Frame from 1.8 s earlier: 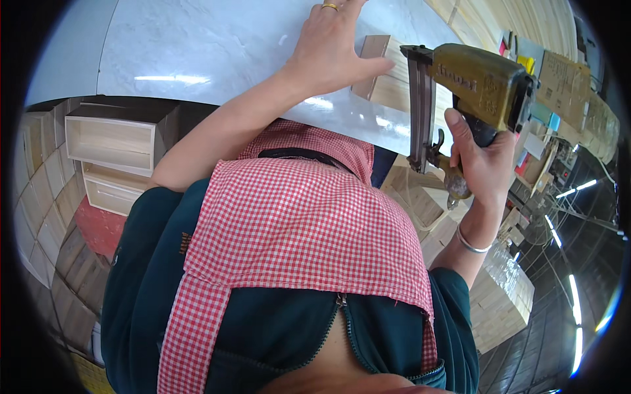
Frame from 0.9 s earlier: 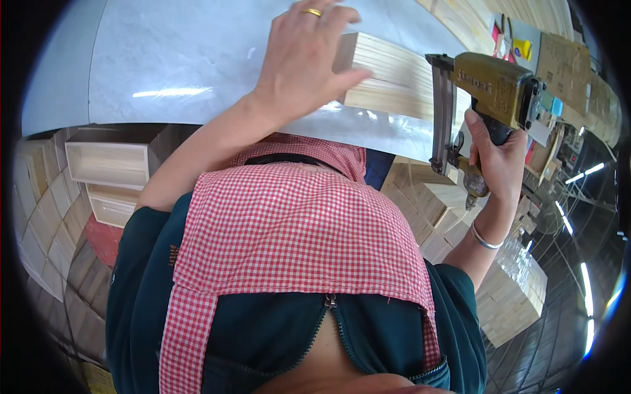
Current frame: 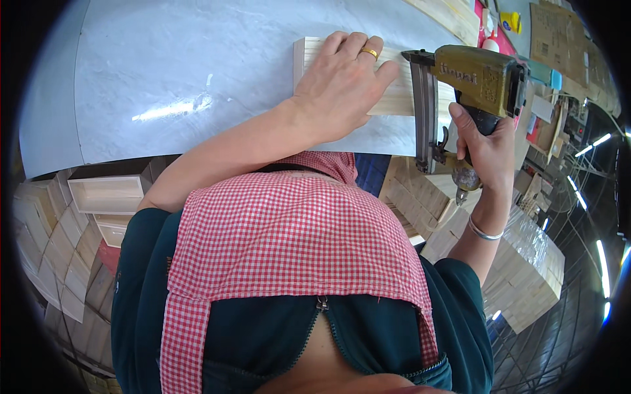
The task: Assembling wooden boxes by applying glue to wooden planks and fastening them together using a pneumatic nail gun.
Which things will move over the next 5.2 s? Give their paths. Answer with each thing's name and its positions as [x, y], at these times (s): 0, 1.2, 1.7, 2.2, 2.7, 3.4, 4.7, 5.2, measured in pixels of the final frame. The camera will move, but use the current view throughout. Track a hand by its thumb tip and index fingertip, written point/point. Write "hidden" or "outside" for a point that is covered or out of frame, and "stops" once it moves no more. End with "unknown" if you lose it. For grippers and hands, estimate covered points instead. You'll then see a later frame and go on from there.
wooden box with bottom: [380, 81] [99, 118] [113, 164] [108, 187] [108, 222] [103, 221] [107, 227] [107, 227]
pink rag: hidden hidden hidden hidden hidden [473, 80] [150, 6] [435, 69]
left hand: [361, 97]/[376, 70] [105, 148]/[100, 135] [128, 184]/[120, 175] [119, 193]/[107, 201] [111, 197]/[110, 213] [104, 197]/[104, 212] [61, 159]/[58, 150] [72, 130]/[84, 139]

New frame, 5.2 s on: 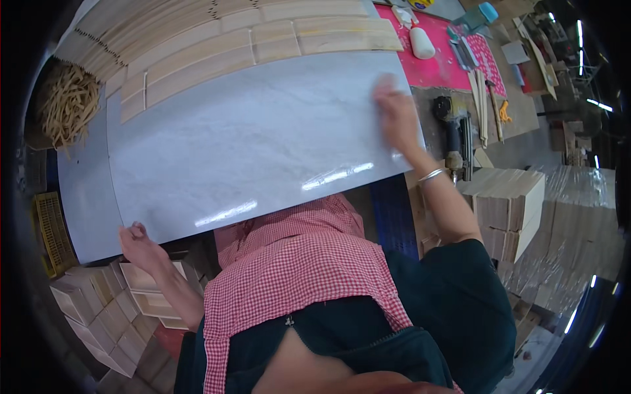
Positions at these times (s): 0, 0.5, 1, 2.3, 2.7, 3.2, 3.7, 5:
grooved wooden strip for box frame: [258, 49] [259, 50] [256, 74] [257, 106] [278, 116] [279, 115] [283, 115] [285, 113]
pink rag: [385, 91] [450, 68] stops
left hand: [121, 221]/[131, 227] [126, 194]/[144, 187] [142, 118]/[141, 96] [197, 149]/[191, 130] [224, 154]/[207, 129] [239, 181]/[206, 137] [238, 182]/[205, 137] [228, 180]/[204, 136]
right hand: [386, 106]/[379, 97] [377, 43]/[383, 28] [373, 74]/[370, 61] [278, 164]/[278, 150] [271, 159]/[279, 146] [269, 162]/[275, 148] [226, 184]/[234, 170] [222, 179]/[228, 173]

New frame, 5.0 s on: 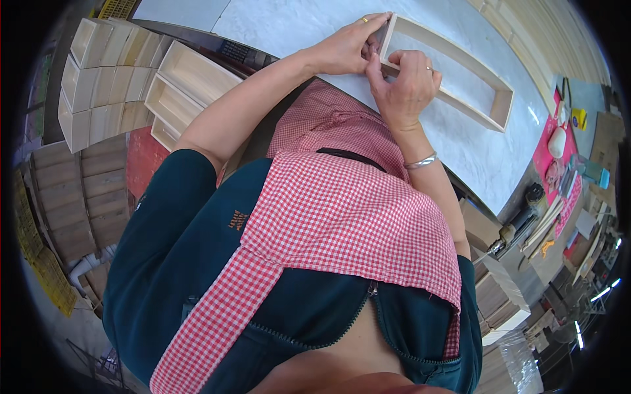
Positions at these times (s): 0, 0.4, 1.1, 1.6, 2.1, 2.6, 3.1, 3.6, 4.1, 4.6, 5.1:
pneumatic nail gun: [525, 213] [525, 213] [530, 202] [512, 188] [474, 163] [474, 162] [469, 162] [468, 160] [467, 159] [539, 211] [529, 206]
grooved wooden strip for box frame: [449, 72] [450, 74] [466, 63] [491, 77] [486, 80] [480, 80] [481, 60] [481, 62] [483, 62] [452, 76] [447, 55]
left hand: [367, 63]/[391, 15] [373, 65]/[393, 16] [414, 72]/[406, 31] [442, 89]/[430, 45] [436, 96]/[424, 50] [435, 97]/[425, 61] [439, 72]/[427, 57] [445, 70]/[430, 60] [443, 70]/[427, 58] [405, 22]/[376, 66] [378, 2]/[356, 53]
right hand: [375, 56]/[390, 57] [378, 57]/[396, 53] [526, 207]/[530, 218] [492, 197]/[504, 195] [434, 169]/[460, 159] [434, 167]/[458, 163] [432, 173]/[458, 165] [427, 170]/[455, 159] [427, 171]/[456, 160] [522, 213]/[533, 212] [522, 216]/[532, 220]

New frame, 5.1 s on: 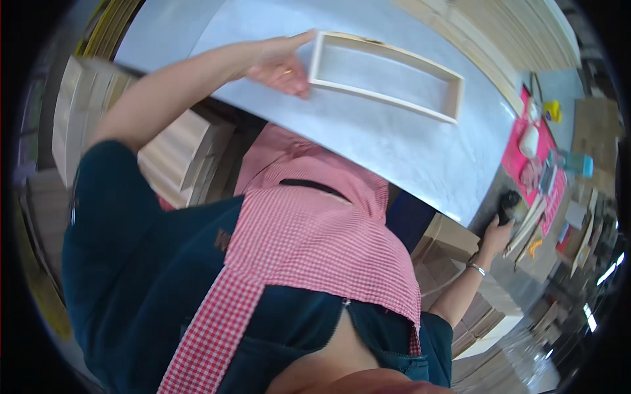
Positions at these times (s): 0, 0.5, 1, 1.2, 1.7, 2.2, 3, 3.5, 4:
pneumatic nail gun: [506, 209] [502, 221] stops
grooved wooden strip for box frame: [386, 76] [404, 74] [404, 74] [387, 83] [381, 85] stops
white glue bottle with red nozzle: [529, 140] [533, 137] [551, 143] [526, 137] [368, 95] [365, 80] [402, 70] [453, 112] [481, 147]
left hand: [318, 36]/[305, 87] [278, 44]/[274, 57] [390, 111]/[386, 94] [391, 118]/[407, 112] [369, 147]/[367, 140] [372, 151]/[358, 145] [370, 145]/[361, 141] [367, 143]/[357, 139] [366, 143]/[355, 139]
right hand: [501, 220]/[512, 222] [523, 139]/[537, 151] [533, 130]/[542, 146] [518, 140]/[529, 146] [380, 102]/[410, 82] [370, 87]/[402, 66] [402, 74]/[436, 65] [451, 112]/[480, 112] [481, 144]/[502, 148]

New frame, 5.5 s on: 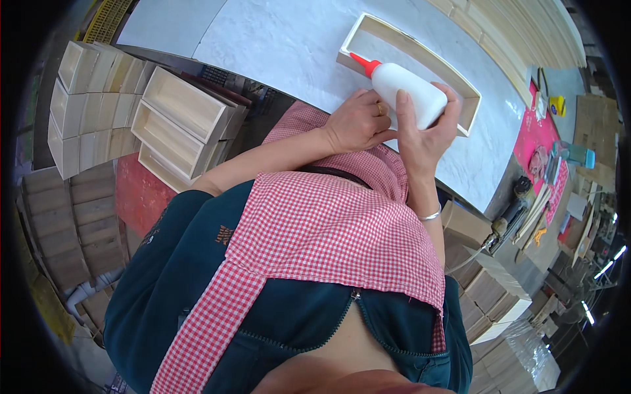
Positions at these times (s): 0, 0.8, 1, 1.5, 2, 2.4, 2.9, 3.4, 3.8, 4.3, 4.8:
grooved wooden strip for box frame: [412, 72] [412, 72] [412, 72] [412, 72] [412, 72] [412, 72] [412, 72] [412, 72] [412, 72] [397, 85] [388, 85]
white glue bottle with red nozzle: [404, 91] [475, 165] [485, 180] [517, 164] [539, 127] [538, 132] stops
flat wooden bottom panel: hidden hidden hidden hidden hidden hidden [537, 297] [398, 94] [412, 54] [407, 63] [402, 66]
left hand: [396, 134]/[385, 126] [396, 132]/[378, 127] [393, 132]/[375, 127] [382, 127]/[374, 127] [363, 123]/[354, 124] [364, 118]/[356, 118] [377, 113]/[381, 112] [346, 79]/[357, 73] [335, 57]/[333, 44] stops
right hand: [398, 95]/[434, 85] [472, 166]/[492, 169] [483, 179]/[501, 184] [512, 168]/[518, 179] [534, 123]/[535, 135] [543, 269]/[533, 286] [552, 272]/[539, 292] [436, 148]/[455, 95] [447, 100]/[464, 59] [438, 103]/[452, 66] [436, 103]/[447, 70]

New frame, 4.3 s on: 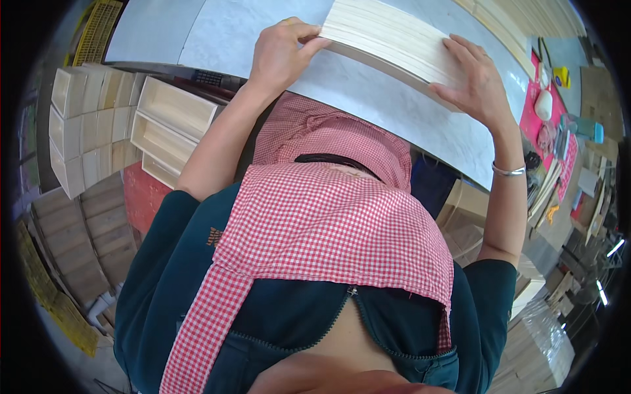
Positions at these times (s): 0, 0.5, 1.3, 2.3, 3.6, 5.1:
grooved wooden strip for box frame: [389, 65] [380, 65] [393, 75] [406, 67] [399, 69] hidden
flat wooden bottom panel: [396, 41] [392, 45] [409, 51] [418, 55] [416, 59] [394, 57]
left hand: [324, 42]/[318, 32] [322, 41]/[315, 32] [311, 40]/[310, 29] [432, 103]/[440, 76] [432, 99]/[439, 75] [451, 105]/[448, 76]
right hand: [435, 81]/[445, 40] [433, 81]/[440, 44] [470, 119]/[473, 114] [474, 79]/[474, 75] [462, 119]/[461, 122] [520, 179]/[522, 188]

